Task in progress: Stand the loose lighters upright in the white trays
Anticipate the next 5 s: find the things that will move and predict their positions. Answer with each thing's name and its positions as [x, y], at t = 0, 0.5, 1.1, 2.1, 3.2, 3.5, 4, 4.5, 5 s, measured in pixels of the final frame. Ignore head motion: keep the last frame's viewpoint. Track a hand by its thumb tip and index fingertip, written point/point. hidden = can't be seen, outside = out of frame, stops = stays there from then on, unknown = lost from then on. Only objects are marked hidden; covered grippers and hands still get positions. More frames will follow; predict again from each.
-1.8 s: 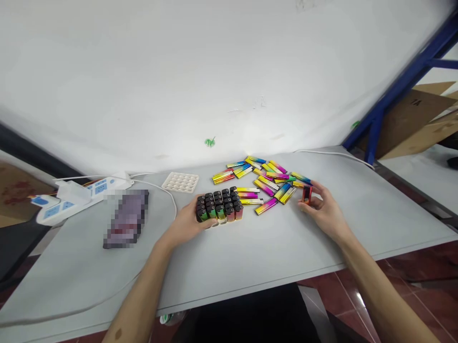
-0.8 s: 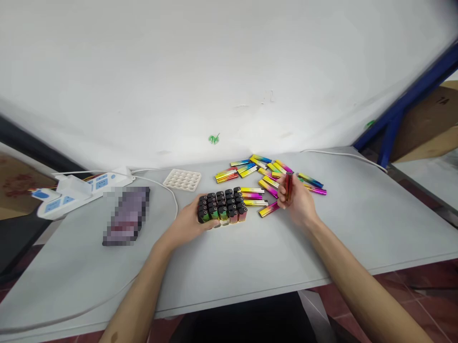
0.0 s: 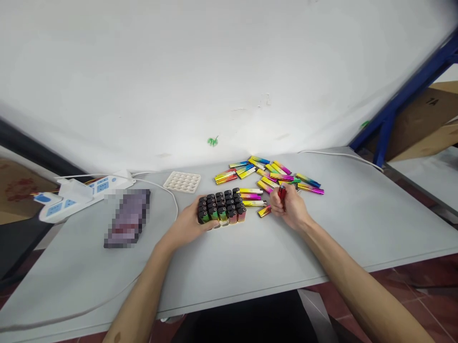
red and yellow lighter: [282, 196] [284, 194] [279, 197] [225, 218] stops
left hand: [219, 221]/[213, 198] [219, 221]/[213, 198] [219, 221]/[214, 199] [222, 225]/[208, 188] [219, 222]/[209, 189] [218, 222]/[209, 189] stops
right hand: [279, 181]/[281, 202] [283, 177]/[281, 201] [281, 179]/[273, 202] [218, 223]/[221, 217] [292, 205]/[290, 193] [293, 200]/[294, 193] [280, 183]/[280, 176] [264, 187]/[262, 182] [232, 182]/[227, 176]

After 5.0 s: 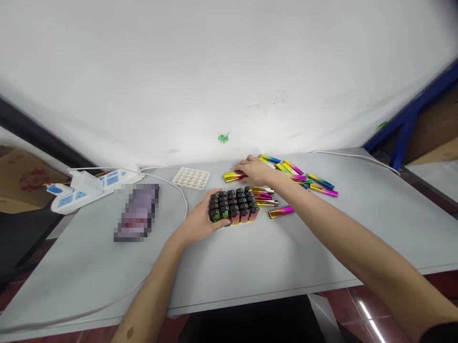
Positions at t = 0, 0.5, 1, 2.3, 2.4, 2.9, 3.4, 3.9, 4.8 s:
red and yellow lighter: [235, 178] [243, 185] [252, 180] [312, 189] [315, 191] [313, 191] [312, 192] [301, 196] [225, 216]
red and yellow lighter: [233, 174] [240, 181] hidden [269, 192] [269, 192] [269, 192] [269, 192] [269, 192] hidden
left hand: [229, 220]/[222, 189] [229, 221]/[223, 190] [229, 221]/[223, 191] [228, 219]/[222, 190] [227, 219]/[222, 190] [228, 218]/[222, 191] [228, 219]/[222, 191] [229, 221]/[223, 191] [230, 230]/[217, 185]
right hand: [242, 180]/[236, 174] [251, 186]/[247, 182] [259, 184]/[254, 182] [318, 170]/[309, 192] [316, 171]/[314, 198] [310, 175]/[315, 199] [307, 178]/[312, 199] [305, 178]/[294, 195] [228, 220]/[226, 214]

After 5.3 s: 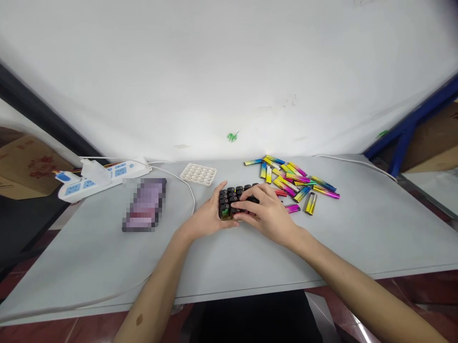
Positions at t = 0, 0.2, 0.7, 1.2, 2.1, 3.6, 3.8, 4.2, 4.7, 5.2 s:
left hand: [239, 224]/[226, 181] [238, 221]/[225, 181] [238, 220]/[225, 181] [238, 222]/[226, 181] [239, 222]/[226, 181] [231, 199]/[226, 184] [229, 197]/[226, 185] [222, 192]/[225, 187] stops
right hand: [237, 216]/[233, 208] [239, 214]/[235, 207] [241, 210]/[237, 204] [239, 209]/[235, 205] [271, 189]/[267, 185] [300, 180]/[287, 182] [303, 178]/[294, 188] [302, 181]/[302, 204] [303, 181]/[301, 205] [298, 183]/[297, 206]

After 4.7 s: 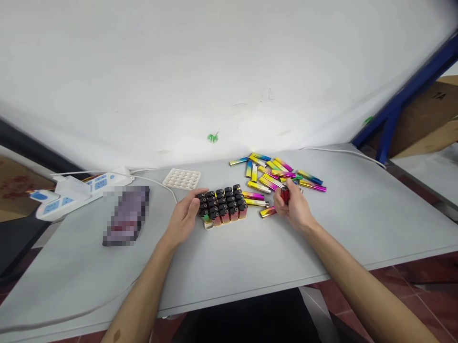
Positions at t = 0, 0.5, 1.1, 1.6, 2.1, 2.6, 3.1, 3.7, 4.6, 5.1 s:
white tray filled with lighters: [223, 207] [223, 207] [223, 207] [223, 207] [223, 207] [223, 207] [223, 207] [221, 206] [190, 215] [181, 194]
white slotted tray: [182, 178] [182, 178] [182, 178] [182, 178] [182, 178] [182, 178] [182, 178] [182, 178] [188, 179] [230, 180]
red and yellow lighter: [224, 214] [224, 214] [224, 214] [224, 214] [224, 214] [224, 214] [224, 214] [223, 212] [194, 221] [183, 198]
red and yellow lighter: [215, 216] [215, 216] [215, 216] [215, 216] [215, 216] [215, 216] [215, 216] [214, 213] [185, 225] [173, 201]
red and yellow lighter: [285, 196] [283, 197] [235, 245] [201, 218] [197, 225] [204, 218] [206, 220] [204, 216] [174, 229] [164, 204]
left hand: [198, 197]/[208, 190] [197, 200]/[201, 189] [226, 246]/[224, 238] [203, 222]/[197, 214] [205, 220]/[195, 213] [212, 223]/[203, 203] [225, 228]/[198, 201] [222, 220]/[212, 190] [191, 229]/[172, 200] [183, 205]/[164, 186]
right hand: [284, 179]/[284, 204] [280, 182]/[280, 205] [230, 257]/[229, 232] [276, 222]/[270, 219] [277, 221]/[271, 219] [275, 221]/[270, 220] [274, 222]/[269, 221] [272, 221]/[266, 220] [197, 190]/[197, 168] [240, 197]/[244, 169]

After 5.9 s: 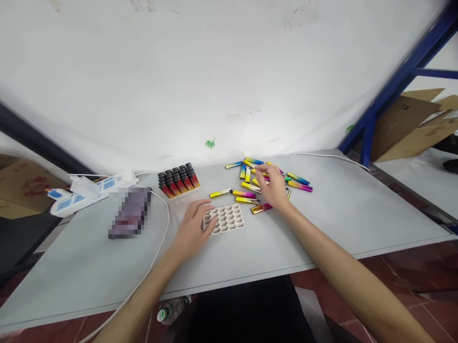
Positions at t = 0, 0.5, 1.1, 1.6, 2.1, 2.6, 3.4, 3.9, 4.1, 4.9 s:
white slotted tray: [224, 219] [224, 219] [224, 219] [224, 219] [235, 224] [237, 217] stops
yellow and silver lighter: [246, 200] [246, 200] [247, 201] [248, 189] [261, 185] [265, 185] [271, 184] [273, 183] [264, 184] [215, 207]
left hand: [214, 217]/[215, 210] [208, 196]/[215, 195] [215, 199]/[214, 197] [206, 191]/[210, 194] [241, 239]/[237, 226] [232, 213]/[233, 214] [228, 232]/[226, 208] [230, 238]/[224, 212] [229, 235]/[223, 211] [222, 230]/[219, 197]
right hand: [260, 174]/[255, 171] [251, 190]/[258, 196] [257, 205]/[259, 203] [256, 179]/[254, 180] [255, 178]/[256, 186] [266, 170]/[259, 185] [269, 173]/[272, 192] [272, 171]/[274, 191] [266, 171]/[259, 189] [211, 209]/[215, 204]

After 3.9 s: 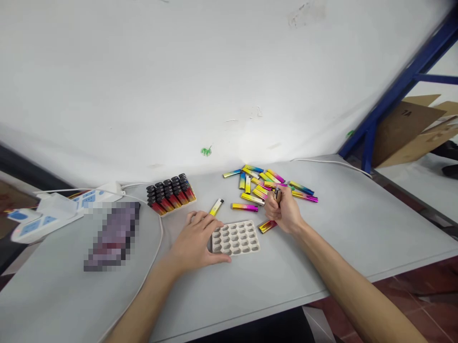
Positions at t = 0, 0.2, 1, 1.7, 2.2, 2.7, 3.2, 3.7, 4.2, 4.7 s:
yellow and silver lighter: [277, 196] [268, 198] [214, 226] stops
yellow and silver lighter: [215, 208] [215, 208] [215, 208] [204, 214] [220, 211] [254, 200] [256, 201] [255, 202] [241, 207] [227, 220]
left hand: [231, 262]/[223, 230] [230, 259]/[222, 229] [222, 252]/[218, 212] [202, 219]/[202, 217] [212, 215]/[216, 210] [215, 229]/[219, 220] [224, 265]/[216, 232] [225, 269]/[215, 235] [226, 245]/[220, 230] [228, 231]/[223, 230]
right hand: [276, 182]/[279, 205] [270, 183]/[263, 203] [209, 229]/[213, 222] [231, 209]/[231, 214] [226, 213]/[228, 211] [254, 184]/[251, 207] [253, 191]/[255, 209] [252, 190]/[254, 210] [242, 195]/[238, 204] [224, 220]/[226, 217]

